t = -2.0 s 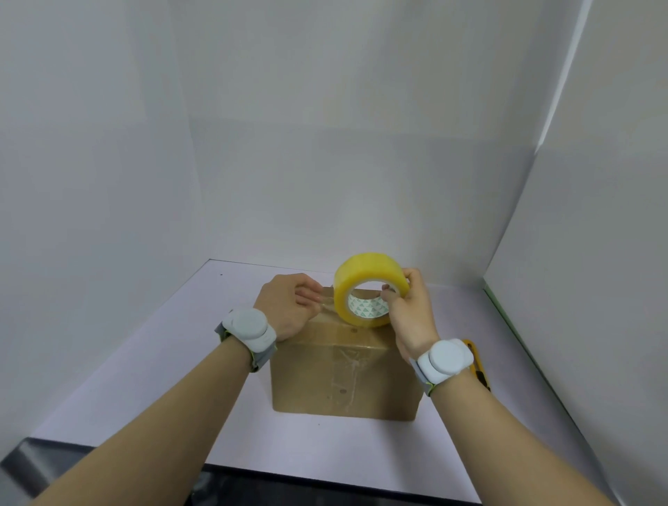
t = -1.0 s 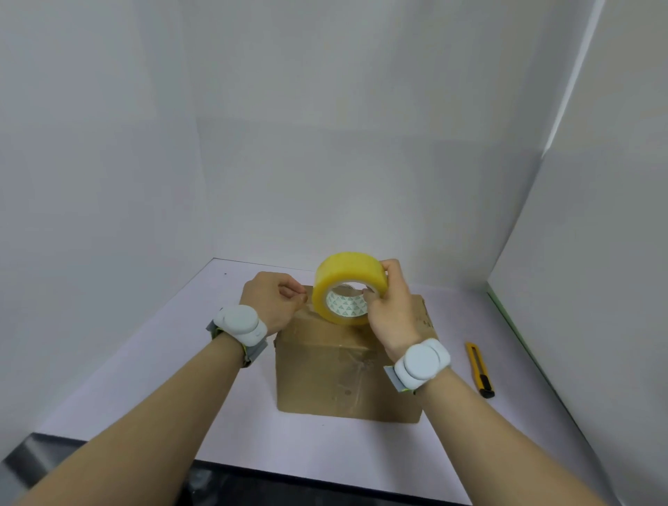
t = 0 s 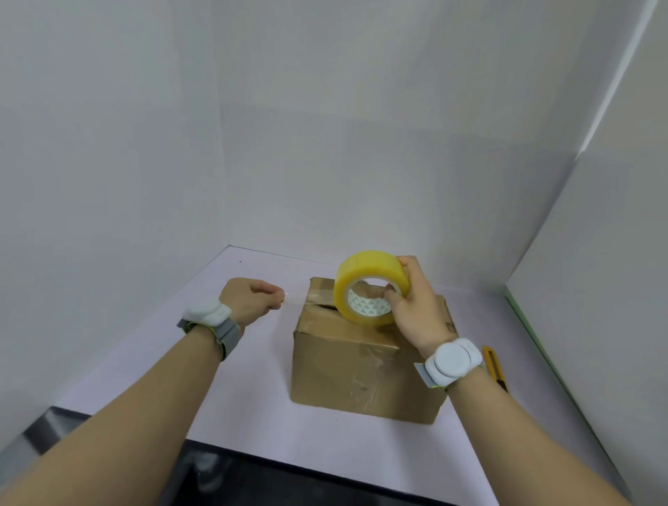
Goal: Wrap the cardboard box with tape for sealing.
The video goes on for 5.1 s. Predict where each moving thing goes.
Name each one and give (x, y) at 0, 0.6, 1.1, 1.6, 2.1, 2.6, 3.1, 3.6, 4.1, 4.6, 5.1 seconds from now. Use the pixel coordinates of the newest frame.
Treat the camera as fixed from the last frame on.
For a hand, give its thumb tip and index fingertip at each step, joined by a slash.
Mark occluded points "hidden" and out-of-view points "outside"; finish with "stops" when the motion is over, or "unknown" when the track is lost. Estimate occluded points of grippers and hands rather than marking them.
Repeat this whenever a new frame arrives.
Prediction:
yellow packing tape roll: (372, 288) (372, 286) (372, 286) (369, 286) (379, 287) (400, 289) (437, 296) (439, 298) (440, 296) (479, 305) (496, 321)
left hand: (282, 296)/(281, 295) (302, 314)/(300, 317) (305, 277)/(315, 298) (315, 274)/(313, 295) (312, 277)/(312, 293) (314, 279)/(300, 275) (316, 282)/(313, 290) (314, 284)/(318, 299) (313, 281)/(304, 279) stops
right hand: (389, 288)/(388, 271) (390, 286)/(388, 260) (387, 285)/(386, 257) (387, 292)/(385, 269) (398, 287)/(391, 261) (423, 285)/(402, 248) (434, 295)/(439, 279) (464, 260)/(446, 290) (456, 250)/(450, 273) (475, 256)/(503, 282) (480, 275)/(517, 293)

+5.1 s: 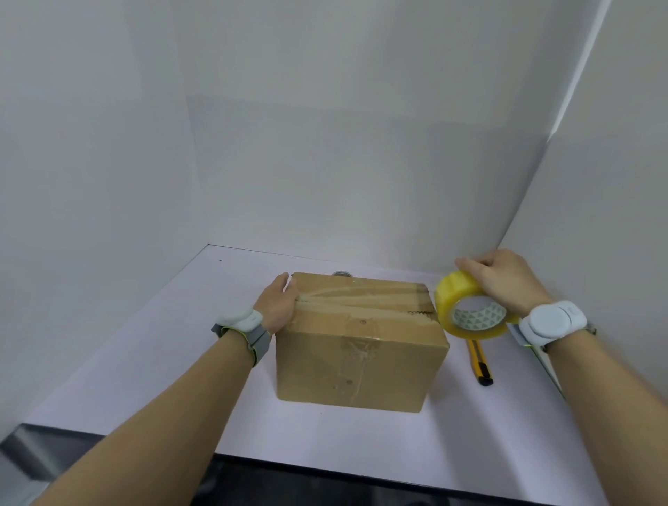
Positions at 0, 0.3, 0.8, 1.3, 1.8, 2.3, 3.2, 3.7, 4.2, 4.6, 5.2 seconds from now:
yellow packing tape roll: (473, 305) (470, 307) (469, 308) (473, 310) (468, 310) (470, 310) (488, 321) (478, 349) (470, 358) stops
left hand: (293, 278)/(285, 273) (291, 275)/(284, 268) (316, 301)/(307, 267) (316, 309)/(306, 285) (353, 317)/(332, 290) (376, 318)/(363, 295) (406, 329)/(382, 304) (408, 330)/(387, 303) (457, 348)/(449, 311) (428, 341)/(393, 303) (460, 351)/(435, 314)
right hand: (456, 261)/(492, 276) (454, 263)/(488, 278) (453, 263)/(488, 278) (456, 266)/(490, 281) (452, 265)/(482, 281) (452, 265)/(484, 280) (467, 282)/(495, 292) (460, 308)/(491, 322) (451, 313)/(475, 333) (458, 312)/(485, 331) (455, 315)/(481, 336)

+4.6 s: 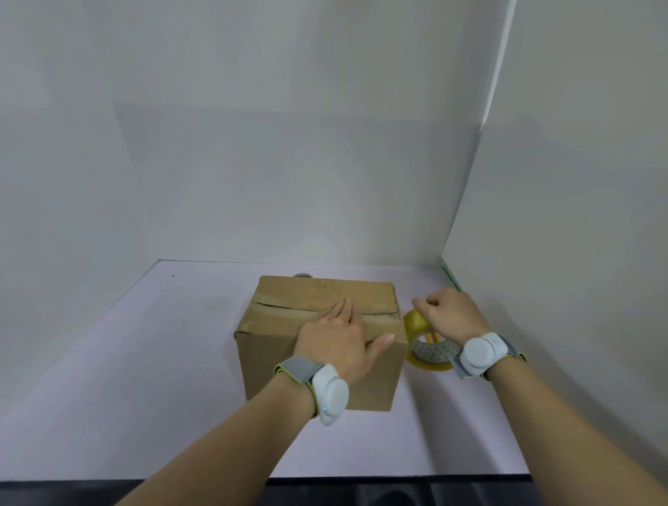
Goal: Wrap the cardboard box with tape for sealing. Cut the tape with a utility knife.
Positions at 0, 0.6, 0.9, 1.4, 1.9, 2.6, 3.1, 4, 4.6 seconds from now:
brown cardboard box: (320, 342) (322, 341) (308, 336) (317, 310) (327, 306) (333, 308) stops
yellow packing tape roll: (432, 340) (432, 345) (422, 346) (365, 372) (329, 372) stops
yellow utility knife: (432, 338) (432, 338) (432, 338) (432, 338) (432, 338) (432, 338) (434, 335) (416, 351) (366, 359)
left hand: (388, 334)/(355, 300) (419, 340)/(395, 306) (387, 340)/(379, 312) (320, 325)/(350, 302) (286, 320)/(339, 301) (284, 325)/(325, 308) (300, 351)/(301, 358) (337, 380)/(335, 366) (340, 380)/(335, 363)
right hand: (417, 302)/(443, 317) (415, 304)/(440, 322) (408, 305)/(432, 330) (367, 343)/(373, 365) (335, 354)/(336, 368) (431, 346)/(427, 336) (438, 352)/(445, 344) (411, 352)/(404, 332) (366, 342)/(359, 335)

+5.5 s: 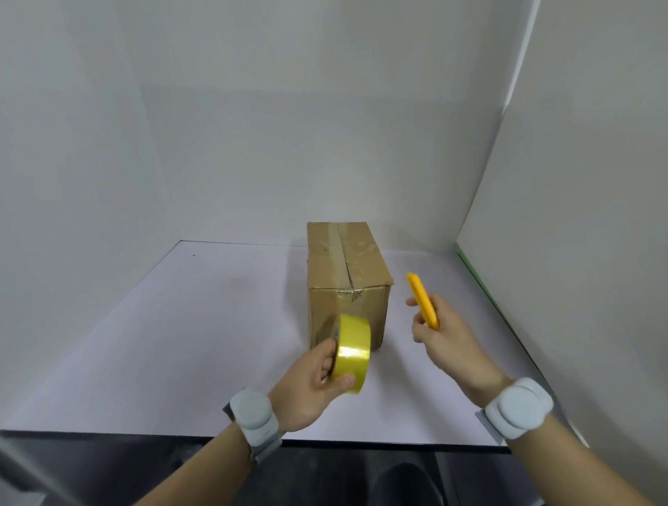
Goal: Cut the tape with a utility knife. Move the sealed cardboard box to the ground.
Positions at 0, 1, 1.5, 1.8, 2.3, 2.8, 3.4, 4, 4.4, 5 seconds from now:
yellow packing tape roll: (351, 353) (365, 363) (408, 356) (429, 338) (427, 318) (425, 318) stops
yellow utility knife: (424, 303) (411, 333) (464, 337) (482, 338) (472, 322) (470, 325) (464, 333) (460, 340) stops
left hand: (352, 375)/(352, 353) (370, 394)/(383, 353) (328, 317)/(331, 295) (315, 322)/(319, 283) (313, 324)/(321, 283) (312, 325)/(321, 285) (342, 292)/(341, 297) (366, 302)/(335, 305) (345, 308)/(333, 304) (302, 293)/(302, 276)
right hand: (414, 329)/(405, 310) (380, 344)/(403, 356) (430, 342)/(442, 356) (448, 334)/(455, 353) (446, 315)/(452, 332) (447, 323)/(451, 339) (459, 340)/(461, 350) (452, 322)/(471, 354) (450, 325)/(470, 356) (448, 306)/(443, 299)

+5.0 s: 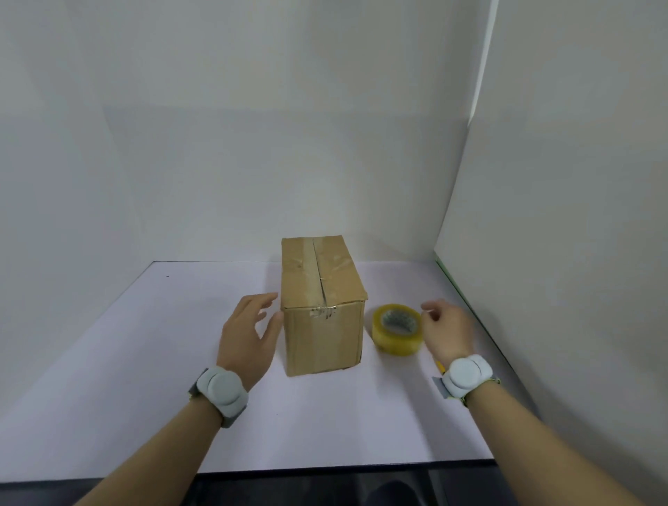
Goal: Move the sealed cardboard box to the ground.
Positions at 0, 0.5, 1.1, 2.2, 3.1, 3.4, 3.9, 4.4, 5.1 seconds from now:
brown cardboard box: (322, 303) (323, 303) (328, 302) (294, 308) (290, 310) (288, 310) (280, 284) (255, 233) outside
left hand: (278, 313)/(277, 295) (278, 314)/(292, 307) (290, 330)/(310, 300) (231, 321)/(223, 290) (239, 357)/(222, 320) (235, 358)/(219, 315) (225, 333)/(202, 293) (205, 291)/(179, 256) (35, 13)/outside
right hand: (427, 316)/(422, 309) (353, 315)/(364, 302) (353, 312)/(378, 292) (328, 322)/(339, 310) (336, 347)/(347, 315) (335, 340)/(342, 306) (336, 317)/(347, 277) (315, 276)/(329, 239) outside

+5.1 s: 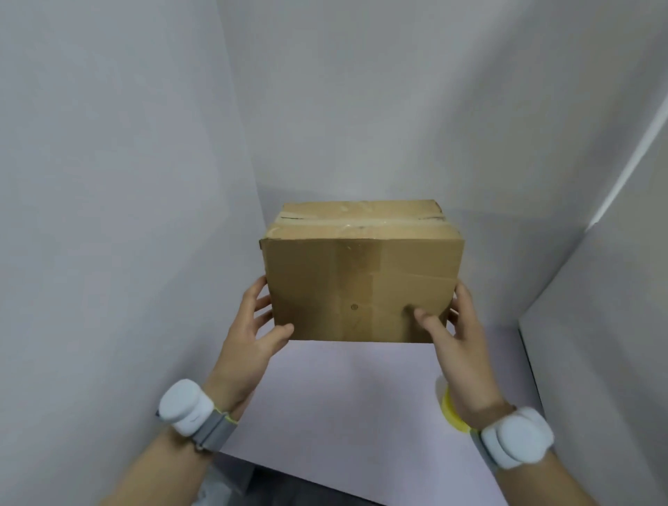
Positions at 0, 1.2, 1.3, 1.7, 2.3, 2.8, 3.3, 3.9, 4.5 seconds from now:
brown cardboard box: (361, 271) (287, 260) (251, 265) (219, 286) (59, 374) outside hidden hidden hidden
left hand: (290, 324)/(270, 274) (184, 332)/(166, 257) (136, 342)/(123, 260) (106, 354)/(98, 272) outside outside unknown
right hand: (420, 311)/(441, 271) (372, 306)/(403, 258) (337, 320)/(376, 269) (299, 344)/(354, 294) outside/(237, 429) unknown

